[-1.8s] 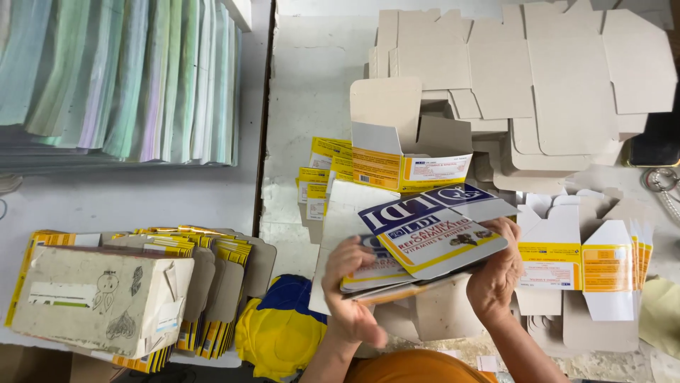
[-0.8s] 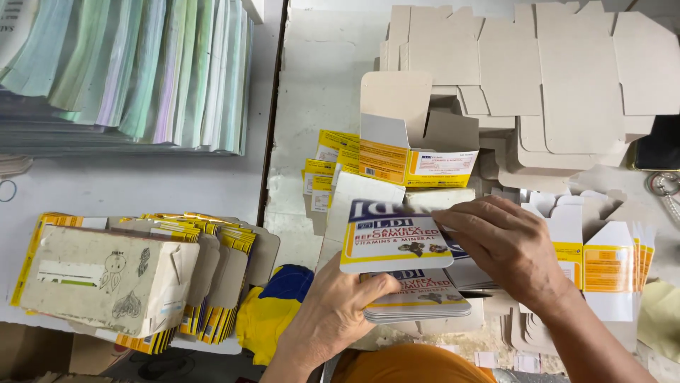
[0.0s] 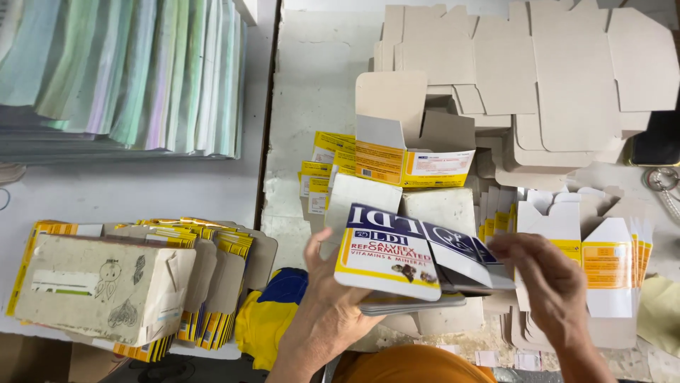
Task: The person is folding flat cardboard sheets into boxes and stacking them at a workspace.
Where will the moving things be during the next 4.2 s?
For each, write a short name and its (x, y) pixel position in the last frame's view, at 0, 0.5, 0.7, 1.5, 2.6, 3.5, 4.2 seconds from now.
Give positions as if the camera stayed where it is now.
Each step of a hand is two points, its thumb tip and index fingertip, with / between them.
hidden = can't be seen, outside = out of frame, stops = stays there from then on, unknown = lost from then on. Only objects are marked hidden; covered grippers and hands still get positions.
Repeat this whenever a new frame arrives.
stack of flat yellow and blue printed cartons: (412, 261) (417, 256) (409, 250) (424, 258) (406, 260) (396, 246) (412, 261)
left hand: (398, 309)/(396, 275) (399, 301)/(401, 263) (397, 302)/(400, 270) (403, 293)/(395, 264) (380, 281)/(372, 269) (392, 272)/(319, 213) (394, 304)/(345, 250)
right hand: (513, 252)/(504, 234) (486, 259)/(475, 236) (476, 259)/(467, 230) (483, 252)/(467, 210) (500, 180)/(513, 130) (434, 290)/(474, 221) (452, 307)/(475, 258)

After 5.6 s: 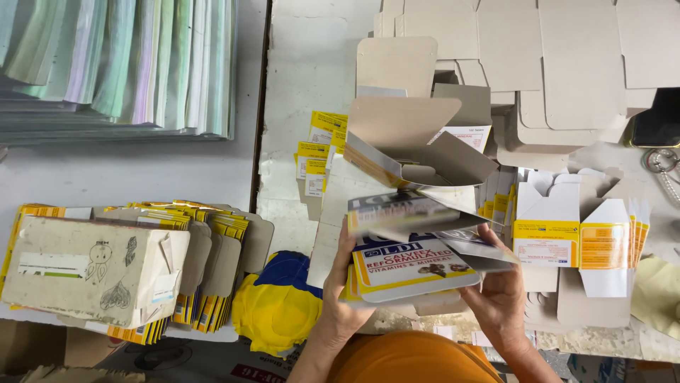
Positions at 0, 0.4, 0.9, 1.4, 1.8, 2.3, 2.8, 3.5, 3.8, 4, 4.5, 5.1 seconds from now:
stack of flat yellow and blue printed cartons: (420, 234) (414, 243) (412, 267) (416, 259) (419, 234) (418, 233) (422, 219) (418, 227) (429, 167) (419, 154) (429, 215) (439, 164)
left hand: (385, 278)/(353, 231) (390, 283)/(350, 239) (400, 291)/(387, 258) (389, 279)/(363, 258) (382, 285)/(349, 246) (394, 292)/(353, 252) (384, 281)/(346, 241) (408, 290)/(336, 241) (360, 172)/(280, 128) (308, 104)/(296, 105) (387, 234)/(379, 210) (400, 170)/(369, 116)
right hand: (457, 282)/(490, 235) (447, 290)/(476, 236) (457, 273)/(471, 237) (451, 273)/(470, 223) (455, 280)/(477, 250) (456, 285)/(469, 248) (442, 284)/(478, 231) (439, 287)/(484, 233) (452, 193)/(503, 157) (442, 173)/(486, 142) (462, 218)/(531, 167) (445, 193)/(476, 154)

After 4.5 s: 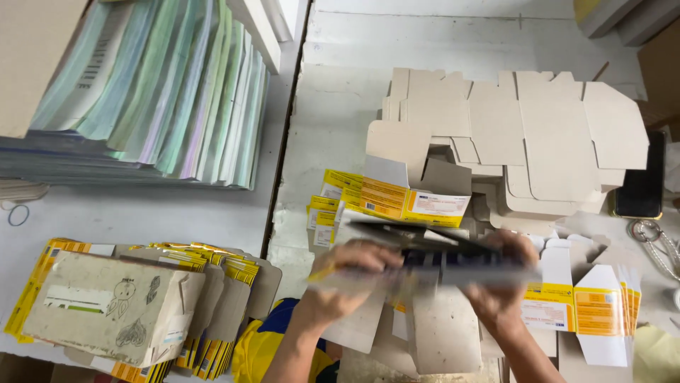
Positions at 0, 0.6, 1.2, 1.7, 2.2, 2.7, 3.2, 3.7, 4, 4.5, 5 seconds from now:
stack of flat yellow and blue printed cartons: (425, 266) (435, 220) (430, 279) (415, 264) (419, 302) (436, 298) (262, 362) outside outside outside outside
single yellow printed carton: (416, 189) (416, 189) (449, 292) (603, 285) hidden hidden hidden hidden hidden hidden hidden
left hand: (387, 280)/(381, 257) (401, 224)/(377, 177) (401, 290)/(391, 254) (390, 267)/(384, 243) (366, 321)/(318, 242) (390, 320)/(373, 293) outside outside outside outside outside
right hand: (455, 271)/(513, 230) (440, 247)/(467, 215) (484, 278)/(510, 256) (673, 296)/(651, 273) (469, 283)/(510, 272) (459, 303)/(461, 271) (304, 303)/(289, 253) outside outside outside outside

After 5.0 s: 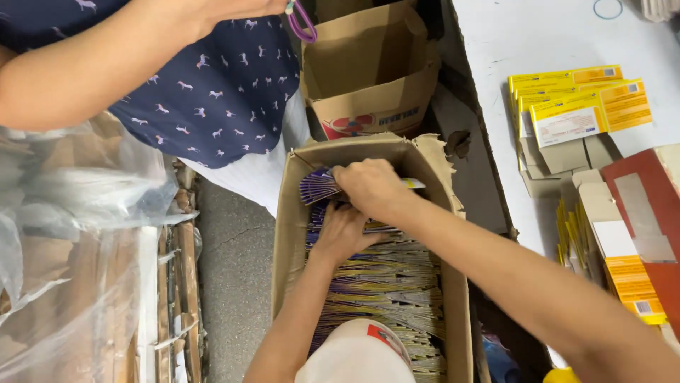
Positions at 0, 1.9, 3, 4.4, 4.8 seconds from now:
stack of flat yellow and blue printed cartons: (351, 184) (346, 205) hidden hidden hidden
stack of flat yellow and blue printed cartons: (579, 115) (546, 146) outside outside outside
left hand: (384, 239)/(372, 210) (535, 152)/(516, 144) outside outside outside
right hand: (350, 187)/(344, 179) outside outside outside outside

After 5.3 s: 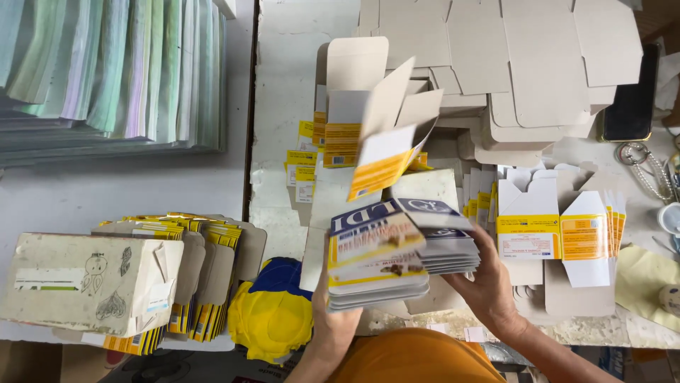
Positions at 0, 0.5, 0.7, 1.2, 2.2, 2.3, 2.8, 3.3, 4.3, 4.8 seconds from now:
stack of flat yellow and blue printed cartons: (395, 250) (399, 266) (401, 259) (405, 269) (408, 237) (408, 244) (414, 209) (402, 245) (409, 211) (413, 205)
left hand: (371, 274)/(332, 238) (363, 282)/(338, 244) (363, 278)/(346, 249) (380, 290)/(355, 255) (372, 260)/(334, 237) (382, 265)/(327, 232) (399, 248)/(336, 193) (303, 236)/(257, 216) (318, 234)/(336, 200) (369, 270)/(339, 260)
right hand: (440, 273)/(463, 218) (432, 277)/(462, 226) (436, 277)/(457, 225) (441, 278)/(464, 230) (450, 274)/(465, 239) (443, 280)/(460, 231) (436, 228)/(481, 183) (436, 242)/(441, 224) (446, 221)/(484, 191) (448, 169)/(438, 148)

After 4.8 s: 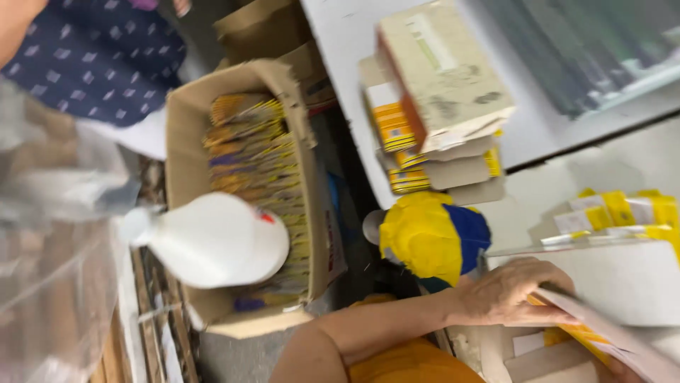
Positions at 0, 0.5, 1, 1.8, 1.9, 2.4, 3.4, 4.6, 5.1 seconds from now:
stack of flat yellow and blue printed cartons: (606, 340) (438, 179) (330, 80) (215, 61) (222, 70) (225, 68) (343, 236) (231, 299) (228, 292)
white plastic jug: (216, 240) (216, 240) (216, 240) (216, 240) (216, 240) (206, 182) (28, 260) (213, 233) (228, 214)
left hand: (569, 327)/(566, 294) (280, 221)/(262, 131) (238, 110)/(227, 82) (249, 122)/(247, 98) (219, 146)/(227, 129) (162, 157)/(166, 154) (66, 190)/(72, 186) (156, 241)/(160, 222) (171, 230)/(167, 215)
right hand: (628, 359)/(653, 342) (464, 222)/(474, 193) (351, 103)/(358, 77) (236, 59)/(226, 39) (242, 58)/(231, 41) (246, 57)/(231, 34) (389, 230)/(374, 202) (256, 342)/(234, 304) (259, 310)/(214, 289)

